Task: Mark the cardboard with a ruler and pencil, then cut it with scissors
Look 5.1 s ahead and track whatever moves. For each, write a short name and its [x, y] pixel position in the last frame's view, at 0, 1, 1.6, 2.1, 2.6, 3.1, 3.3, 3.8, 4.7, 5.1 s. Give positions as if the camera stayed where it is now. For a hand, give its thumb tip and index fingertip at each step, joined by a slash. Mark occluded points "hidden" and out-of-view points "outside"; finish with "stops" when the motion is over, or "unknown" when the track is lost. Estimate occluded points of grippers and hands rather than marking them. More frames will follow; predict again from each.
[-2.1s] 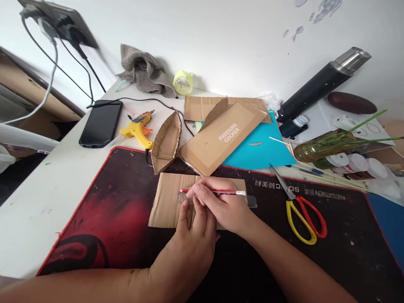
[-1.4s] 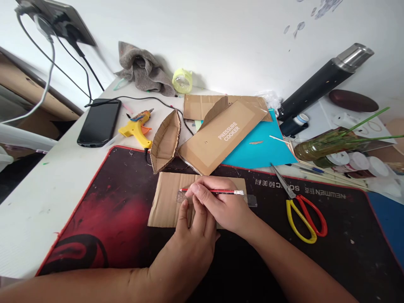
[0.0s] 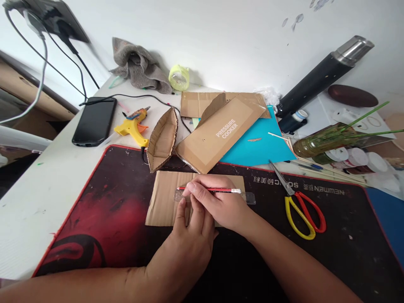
red pencil: [209, 189] [210, 190] [273, 164] [273, 166] [276, 165] [275, 165] [278, 164] [280, 167] [280, 163] [273, 166]
clear plastic ruler: [215, 197] [215, 196] [212, 196] [216, 202] [216, 204] [220, 206] [221, 209] [222, 213] [227, 219] [226, 217]
left hand: [217, 230]/[215, 203] [216, 230]/[213, 202] [214, 226]/[212, 199] [208, 228]/[213, 205] [207, 225]/[214, 206] [212, 228]/[218, 209] [214, 230]/[219, 212] [219, 233]/[221, 216] [222, 239]/[226, 225] [219, 236]/[225, 223]
right hand: [188, 183]/[183, 199] [190, 182]/[184, 198] [265, 145]/[246, 161] [267, 148]/[243, 160] [271, 147]/[245, 158] [271, 147]/[245, 157] [274, 145]/[249, 157] [274, 145]/[250, 160] [276, 143]/[255, 157] [266, 146]/[247, 159]

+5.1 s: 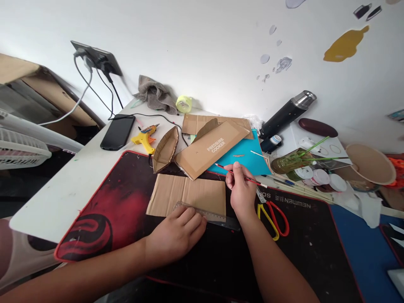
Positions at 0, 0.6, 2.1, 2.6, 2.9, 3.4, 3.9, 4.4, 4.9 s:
red pencil: [241, 175] [241, 180] [209, 190] [210, 190] [209, 190] [222, 184] [234, 176] stops
clear plastic ruler: [207, 215] [207, 214] [204, 214] [204, 213] [204, 213] [206, 214] [206, 212] [203, 209] [196, 200]
left hand: [199, 229]/[206, 219] [202, 229]/[206, 218] [202, 228]/[206, 220] [202, 228]/[206, 220] [202, 228]/[206, 220] [201, 226]/[207, 219] [197, 227]/[206, 216] [194, 224]/[203, 213] [191, 220]/[195, 204]
right hand: [235, 160]/[225, 169] [229, 165]/[221, 184] [195, 181]/[190, 194] [195, 181]/[191, 195] [195, 180]/[191, 194] [211, 171]/[203, 183] [229, 161]/[220, 174] stops

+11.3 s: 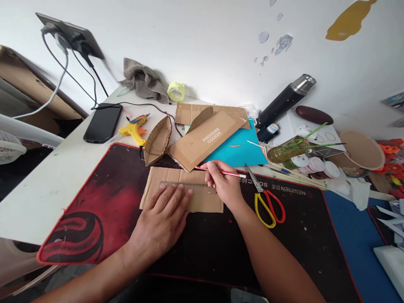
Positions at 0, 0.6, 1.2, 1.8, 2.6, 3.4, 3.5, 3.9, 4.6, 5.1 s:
red pencil: [220, 172] [220, 171] [221, 170] [221, 170] [190, 174] [187, 176] [186, 176] [202, 179] [226, 184] [230, 184]
right hand: [208, 160]/[202, 171] [209, 159]/[203, 171] [208, 158]/[202, 169] [207, 160]/[201, 168] [172, 167]/[172, 181] [171, 170]/[171, 182] [171, 171]/[171, 183] [185, 173]/[185, 184] [211, 176]/[207, 186] [216, 175]/[212, 186]

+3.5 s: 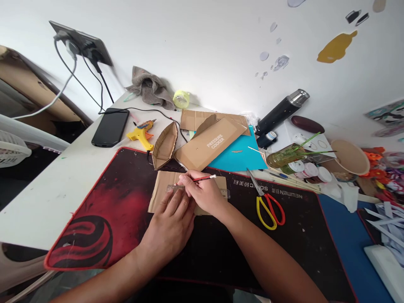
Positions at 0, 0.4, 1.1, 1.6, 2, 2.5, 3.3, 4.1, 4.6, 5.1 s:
red pencil: [194, 180] [209, 183] [231, 187] [235, 188] [242, 186] [222, 186] [217, 187] [242, 172] [246, 175] [245, 175]
clear plastic ruler: [198, 192] [199, 191] [198, 191] [198, 191] [199, 193] [198, 198] [197, 198] [199, 204] stops
left hand: [193, 214]/[196, 198] [194, 213]/[198, 195] [192, 212]/[198, 195] [193, 212]/[198, 195] [194, 213]/[198, 196] [192, 215]/[197, 202] [192, 216]/[197, 202] [189, 217]/[198, 206] [187, 217]/[197, 207] [188, 217]/[199, 204]
right hand: [180, 175]/[179, 186] [194, 177]/[192, 188] [217, 180]/[213, 190] [222, 179]/[218, 190] [230, 175]/[223, 186] [208, 178]/[203, 189] [204, 179]/[199, 189] [238, 160]/[230, 169] stops

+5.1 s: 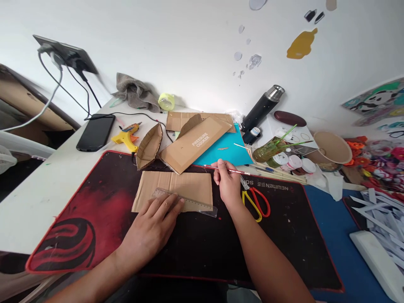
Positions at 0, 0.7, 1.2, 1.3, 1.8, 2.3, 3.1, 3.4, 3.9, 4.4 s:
left hand: [173, 214]/[183, 201] [176, 210]/[184, 199] [175, 209]/[183, 199] [175, 209]/[183, 199] [184, 209]/[188, 201] [183, 209]/[185, 204] [182, 210]/[183, 205] [181, 210]/[184, 202] [180, 210]/[184, 204] [170, 210]/[188, 202]

